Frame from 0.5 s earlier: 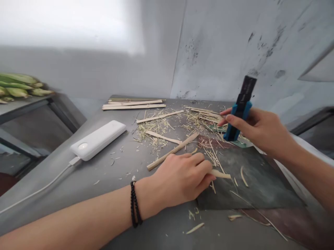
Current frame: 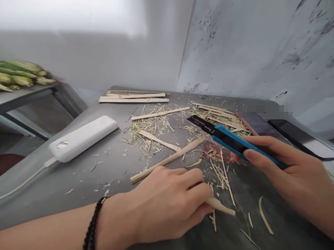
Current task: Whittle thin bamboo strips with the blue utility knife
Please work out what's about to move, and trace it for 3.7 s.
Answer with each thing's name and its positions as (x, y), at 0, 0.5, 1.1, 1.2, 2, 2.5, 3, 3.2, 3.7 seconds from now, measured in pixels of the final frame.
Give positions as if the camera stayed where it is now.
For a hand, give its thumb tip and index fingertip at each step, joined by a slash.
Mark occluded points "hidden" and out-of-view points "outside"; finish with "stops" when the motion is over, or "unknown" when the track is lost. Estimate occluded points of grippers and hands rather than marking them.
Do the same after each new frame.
blue utility knife: (232, 142) (229, 142) (226, 143) (226, 144) (262, 125) (270, 139) (258, 144) (258, 145) (254, 146)
short carved bamboo piece with rounded end: (211, 201) (198, 194) stops
flat pale bamboo strip: (168, 160) (168, 160) (173, 149) (173, 145) (171, 134) (199, 168) stops
left hand: (212, 208)/(204, 204) (171, 144)/(171, 144) (167, 149)/(158, 155) (165, 146)/(157, 151) (163, 135)/(163, 132) (181, 171)/(188, 171) (147, 122)/(149, 120) (134, 117)/(136, 117) (135, 109)/(139, 107)

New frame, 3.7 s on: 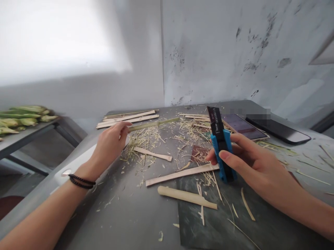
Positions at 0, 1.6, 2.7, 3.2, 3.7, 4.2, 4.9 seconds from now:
blue utility knife: (221, 144) (213, 148) (222, 145) (222, 144) (231, 136) (269, 106) (209, 163)
flat pale bamboo strip: (183, 174) (183, 174) (189, 172) (183, 173) (186, 170) (187, 168) (182, 160)
thin bamboo strip with green back: (152, 124) (126, 130) stops
left hand: (129, 130)/(132, 127) (106, 121)/(103, 119) (191, 195)/(183, 196) (175, 175)/(173, 174) (176, 174)/(168, 178) (173, 168)/(174, 170) (169, 164)/(167, 166)
right hand: (219, 154)/(213, 151) (216, 157)/(206, 154) (220, 152)/(215, 151) (220, 151)/(213, 149) (226, 145)/(221, 126) (240, 127)/(237, 131) (212, 173)/(195, 156)

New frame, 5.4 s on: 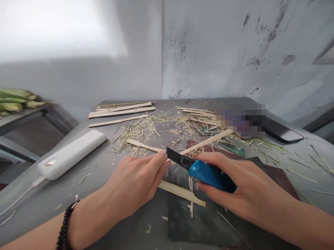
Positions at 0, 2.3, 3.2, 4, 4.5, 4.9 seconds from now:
blue utility knife: (201, 171) (246, 116) (201, 164) (206, 157) (211, 147) (259, 102)
flat pale bamboo strip: (188, 151) (154, 133) (179, 147) (178, 149) (173, 147) (165, 137)
left hand: (167, 163)/(162, 172) (145, 143)/(140, 155) (163, 159)/(160, 172) (163, 161)/(156, 173) (162, 157)/(154, 171) (150, 151)/(142, 163)
right hand: (200, 184)/(194, 164) (242, 124)/(243, 112) (205, 173)/(195, 157) (207, 165)/(199, 148) (210, 156)/(204, 140) (249, 111)/(254, 103)

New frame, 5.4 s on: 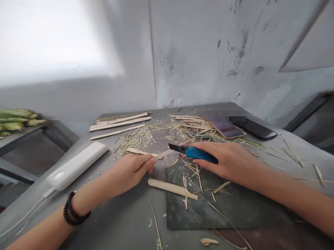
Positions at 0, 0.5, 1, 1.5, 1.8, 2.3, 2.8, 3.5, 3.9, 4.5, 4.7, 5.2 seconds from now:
blue utility knife: (194, 153) (196, 151) (195, 153) (218, 122) (195, 151) (196, 146) (197, 142) (196, 150) (199, 156) (209, 165) (211, 162) (208, 158)
flat pale bamboo strip: (165, 153) (166, 153) (166, 152) (163, 146) (163, 149) (165, 148) (165, 147) (170, 146) (178, 157) (189, 177) (188, 175) (186, 172)
left hand: (155, 160)/(149, 174) (158, 159)/(149, 176) (156, 161)/(151, 171) (152, 160)/(147, 168) (154, 160)/(148, 167) (156, 160)/(150, 166) (156, 158)/(152, 166) (170, 153)/(165, 171) (180, 160)/(175, 185) (191, 180)/(186, 218) (193, 181)/(184, 216) (187, 174)/(180, 207)
right hand: (197, 158)/(190, 146) (198, 155)/(193, 144) (195, 160)/(191, 148) (213, 129)/(216, 124) (197, 157)/(192, 145) (197, 152)/(195, 141) (198, 146)/(198, 137) (196, 158)/(198, 148) (196, 160)/(196, 153) (212, 154)/(202, 153) (212, 151)/(205, 153) (212, 151)/(206, 151)

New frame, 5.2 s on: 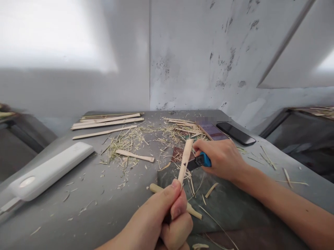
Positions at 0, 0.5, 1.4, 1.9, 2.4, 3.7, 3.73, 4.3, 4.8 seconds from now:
blue utility knife: (200, 162) (204, 168) (194, 175) (193, 177) (197, 168) (204, 154) (205, 155) (193, 172) (197, 162)
flat pale bamboo strip: (181, 176) (176, 176) (179, 171) (181, 171) (182, 176) (190, 174) (191, 176) (177, 181) (175, 174)
left hand: (183, 179)/(174, 213) (177, 176)/(163, 202) (183, 175)/(175, 209) (182, 177)/(176, 211) (182, 178)/(178, 211) (190, 181)/(176, 213) (191, 182)/(178, 214) (177, 173)/(181, 198) (173, 172)/(177, 199)
right hand: (203, 154)/(198, 155) (209, 169)/(195, 165) (192, 169)/(186, 163) (192, 169)/(187, 166) (202, 159)/(197, 161) (210, 148)/(204, 148) (211, 148)/(204, 148) (198, 164)/(189, 164) (196, 162)/(190, 156)

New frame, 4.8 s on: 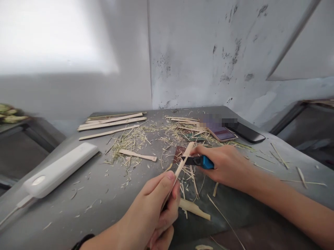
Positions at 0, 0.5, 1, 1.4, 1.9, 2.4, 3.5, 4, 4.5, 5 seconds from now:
blue utility knife: (200, 161) (202, 162) (196, 161) (198, 162) (205, 168) (204, 160) (193, 172) (200, 162) (202, 157) (199, 163)
flat pale bamboo strip: (177, 174) (177, 174) (174, 173) (171, 179) (165, 180) (150, 158) (173, 175) (173, 173) (174, 170) (173, 170)
left hand: (175, 172)/(178, 199) (176, 173)/(177, 200) (177, 169)/(178, 194) (173, 169)/(174, 191) (174, 170)/(160, 197) (155, 151)/(153, 169) (174, 167)/(170, 196) (179, 167)/(168, 195) (172, 165)/(166, 192) (174, 169)/(165, 194)
right hand: (199, 161)/(193, 155) (198, 163)/(192, 157) (192, 162)/(187, 156) (195, 163)/(189, 156) (200, 168)/(199, 164) (193, 168)/(190, 147) (187, 177)/(196, 172) (191, 167)/(202, 162) (194, 163)/(205, 157) (192, 169)/(198, 163)

